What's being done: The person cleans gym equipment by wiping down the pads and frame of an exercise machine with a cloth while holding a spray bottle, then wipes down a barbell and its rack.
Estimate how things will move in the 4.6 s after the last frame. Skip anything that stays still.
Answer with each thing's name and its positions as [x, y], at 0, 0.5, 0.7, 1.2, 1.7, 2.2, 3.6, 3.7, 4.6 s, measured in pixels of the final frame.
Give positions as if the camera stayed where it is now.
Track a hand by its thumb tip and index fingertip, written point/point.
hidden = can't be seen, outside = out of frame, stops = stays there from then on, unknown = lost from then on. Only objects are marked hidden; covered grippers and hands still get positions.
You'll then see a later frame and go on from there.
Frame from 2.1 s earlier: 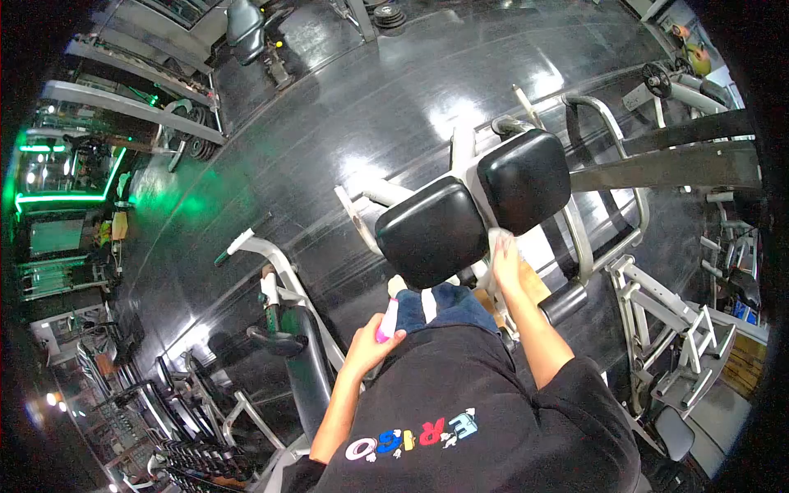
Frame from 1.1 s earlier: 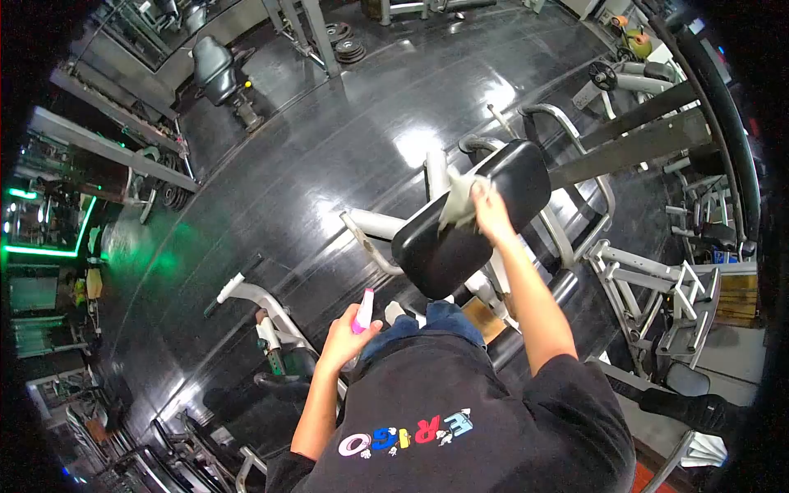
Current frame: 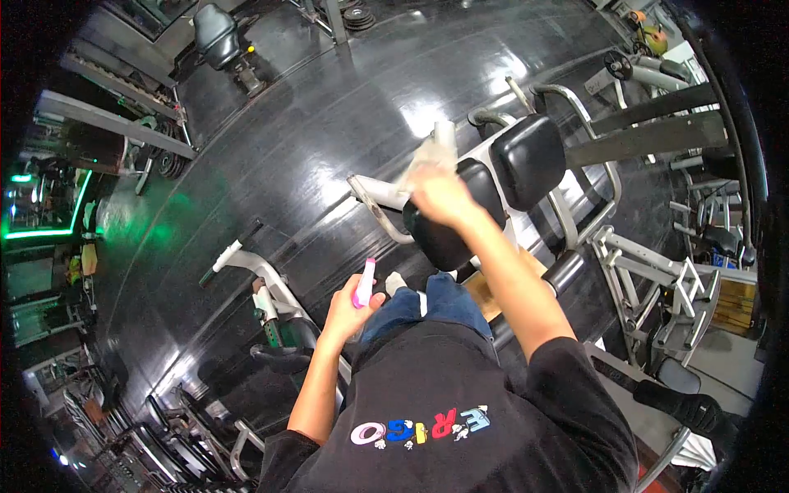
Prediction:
clear spray bottle with pink and white nozzle: [362, 292] [369, 315] [374, 301] [405, 285] [423, 295] [485, 249] [516, 218] [514, 222] [459, 208]
beige cleaning cloth: [429, 161] [416, 254] [451, 285] [516, 183] [480, 265] [522, 261] [529, 265] [528, 265] [501, 206]
left hand: [385, 296]/[371, 284] [390, 321]/[377, 310] [396, 309]/[383, 297] [427, 294]/[414, 279] [444, 301]/[430, 290] [505, 256]/[484, 247] [535, 222]/[509, 220] [532, 227]/[508, 227] [465, 185]/[461, 189]
right hand: [417, 192]/[418, 188] [427, 283]/[430, 281] [453, 309]/[451, 304] [500, 190]/[500, 182] [485, 274]/[481, 263] [529, 245]/[521, 250] [532, 257]/[524, 252] [530, 261]/[523, 253] [503, 211]/[503, 209]

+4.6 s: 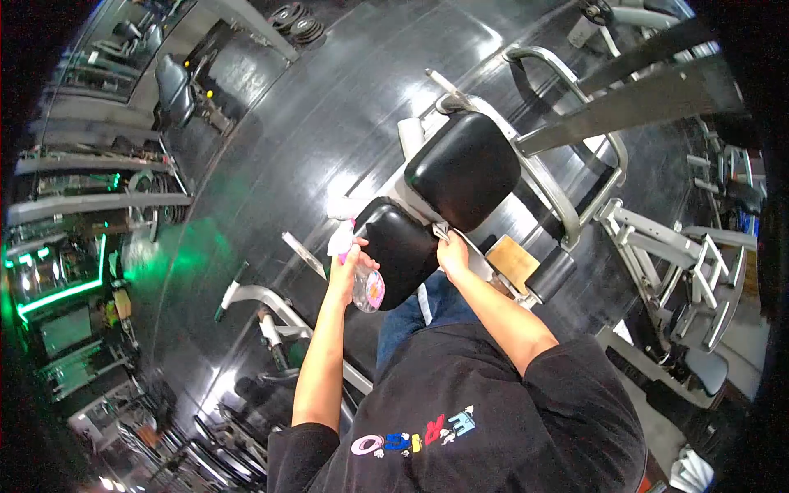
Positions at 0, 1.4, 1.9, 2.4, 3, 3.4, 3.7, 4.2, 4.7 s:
clear spray bottle with pink and white nozzle: [357, 267] [354, 268] [351, 270] [352, 269] [355, 268] [357, 269] [356, 269] [338, 329] [312, 365]
beige cleaning cloth: [441, 230] [373, 200] [392, 176] [428, 223] [383, 198] [450, 247] [471, 283] [391, 307] [353, 355]
left hand: [356, 244]/[364, 242] [358, 242]/[366, 245] [357, 244]/[366, 243] [359, 243]/[367, 245] [357, 240]/[368, 244] [358, 241]/[368, 244] [358, 241]/[369, 243] [337, 319]/[359, 301] [325, 375]/[334, 341]
right hand: [442, 237]/[447, 232] [386, 211]/[372, 201] [395, 176]/[394, 167] [437, 233]/[429, 221] [405, 212]/[391, 195] [458, 256]/[451, 239] [478, 284]/[474, 275] [398, 311]/[391, 296] [352, 357]/[350, 335]

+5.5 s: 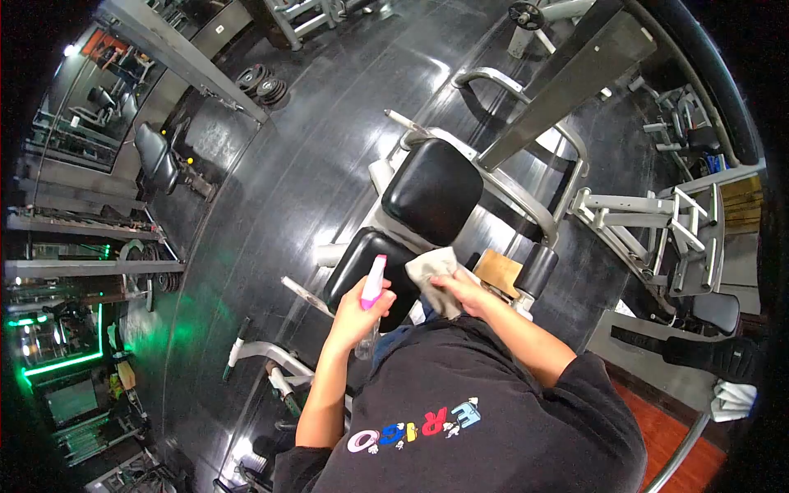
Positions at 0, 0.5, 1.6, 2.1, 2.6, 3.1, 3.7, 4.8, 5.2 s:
clear spray bottle with pink and white nozzle: [370, 299] [415, 235] [449, 206] [389, 258] [372, 269] stops
beige cleaning cloth: [434, 276] [479, 223] [490, 218] [475, 166] [456, 142] [438, 136] [374, 196] [412, 225] [442, 140]
left hand: [391, 295]/[387, 287] [435, 228]/[420, 234] [469, 205]/[445, 211] [390, 231]/[390, 236] [367, 244]/[375, 248] stops
right hand: [431, 280]/[428, 275] [478, 226]/[467, 227] [488, 218]/[482, 221] [468, 170]/[477, 171] [453, 159]/[455, 142] [438, 152]/[437, 138] [382, 211]/[383, 200] [425, 223]/[417, 222] [440, 157]/[445, 145]

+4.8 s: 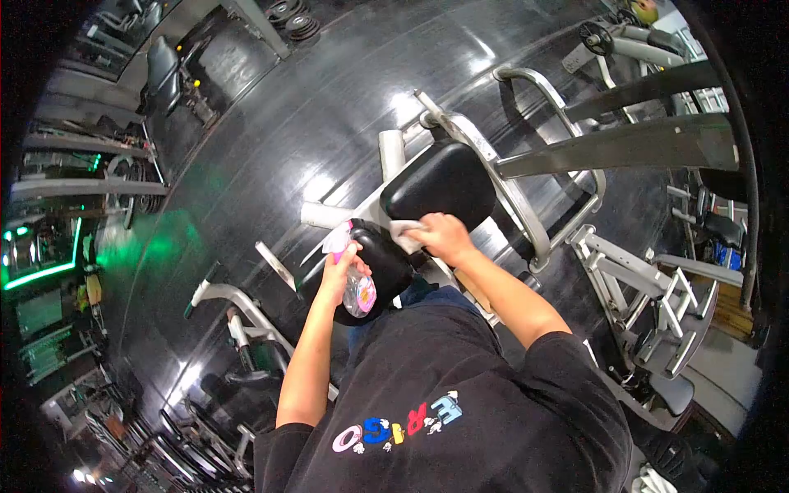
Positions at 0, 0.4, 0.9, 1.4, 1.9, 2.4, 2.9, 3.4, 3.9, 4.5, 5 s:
clear spray bottle with pink and white nozzle: [353, 272] [353, 276] [366, 273] [442, 257] [414, 269] [365, 275] [366, 276] [366, 276] stops
beige cleaning cloth: [407, 233] [469, 150] [503, 234] [480, 263] [485, 250] [435, 238] [498, 199] [506, 179] [446, 274] [441, 215] [431, 255]
left hand: [352, 244]/[360, 248] [350, 244]/[358, 247] [383, 256]/[378, 255] [461, 265]/[438, 261] [437, 268]/[426, 263] [375, 254]/[377, 255] stops
right hand: [422, 235]/[413, 231] [462, 168]/[472, 156] [499, 238]/[506, 232] [478, 267]/[484, 259] [485, 245]/[490, 245] [446, 254]/[438, 233] [495, 201]/[500, 199] [496, 185]/[508, 177] [434, 278]/[450, 270] [428, 235]/[441, 225] [424, 268]/[429, 257]

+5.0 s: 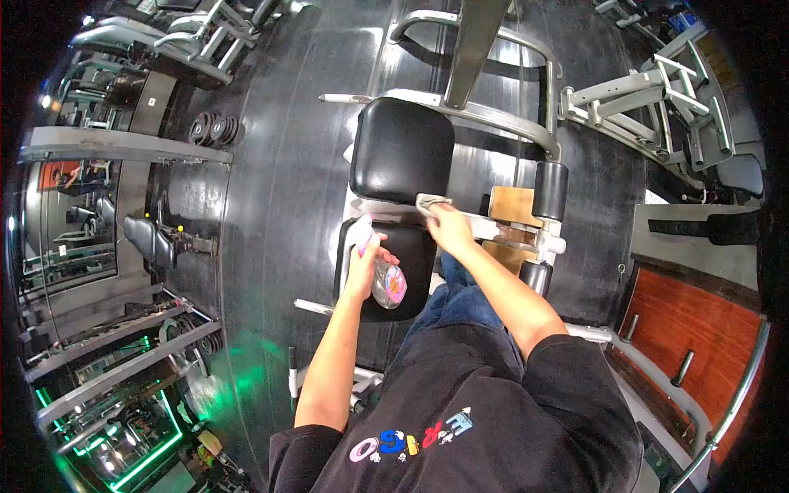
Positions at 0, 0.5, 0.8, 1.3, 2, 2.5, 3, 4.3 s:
clear spray bottle with pink and white nozzle: [380, 265] [377, 266] [374, 264] [372, 263] [377, 261] [388, 259] [397, 281] [421, 252]
beige cleaning cloth: [430, 205] [366, 205] [387, 213] [364, 211] [463, 139] [339, 199] [339, 116] [408, 99]
left hand: [375, 235]/[384, 237] [371, 237]/[382, 237] [372, 237]/[382, 238] [367, 236]/[377, 236] [376, 232]/[380, 233] [398, 243]/[394, 241] [410, 266]/[403, 264] [438, 241]/[430, 241]
right hand: [432, 220]/[430, 208] [379, 219]/[371, 214] [401, 223]/[400, 218] [370, 210]/[374, 209] [464, 139]/[464, 133] [347, 191]/[345, 193] [359, 110]/[349, 113] [422, 121]/[410, 103]

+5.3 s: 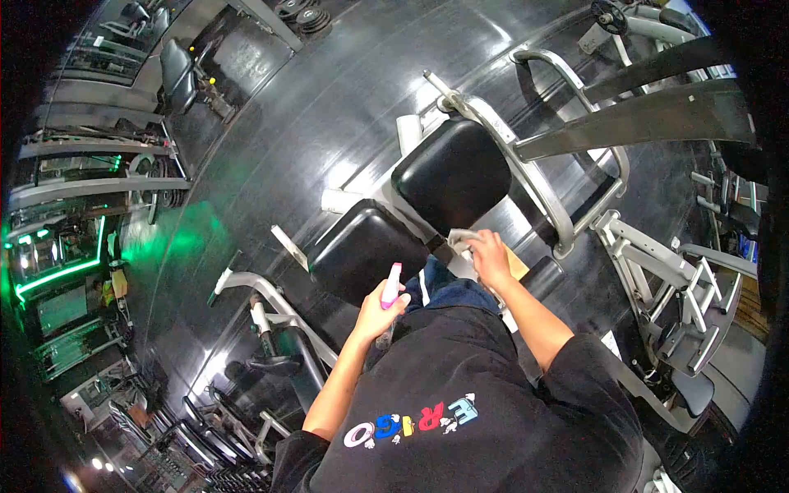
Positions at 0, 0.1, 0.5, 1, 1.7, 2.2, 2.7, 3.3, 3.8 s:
clear spray bottle with pink and white nozzle: [390, 296] [387, 300] [356, 327] [347, 351] [359, 375] [402, 404] [409, 398] [401, 376] [440, 386]
beige cleaning cloth: [461, 240] [451, 210] [483, 278] [437, 344] [392, 381] [432, 405] [475, 412] [435, 414] [465, 412]
left hand: [407, 297]/[402, 289] [405, 303]/[400, 295] [373, 334]/[370, 322] [361, 360]/[361, 348] [371, 381]/[377, 369] [408, 417]/[412, 405] [421, 408]/[424, 396] [411, 389]/[412, 377] [449, 398]/[449, 387]
right hand: [474, 253]/[461, 243] [468, 231]/[457, 216] [472, 284]/[473, 277] [441, 347]/[438, 342] [399, 370]/[382, 362] [426, 406]/[429, 395] [474, 418]/[479, 407] [431, 428]/[440, 413] [459, 425]/[467, 409]

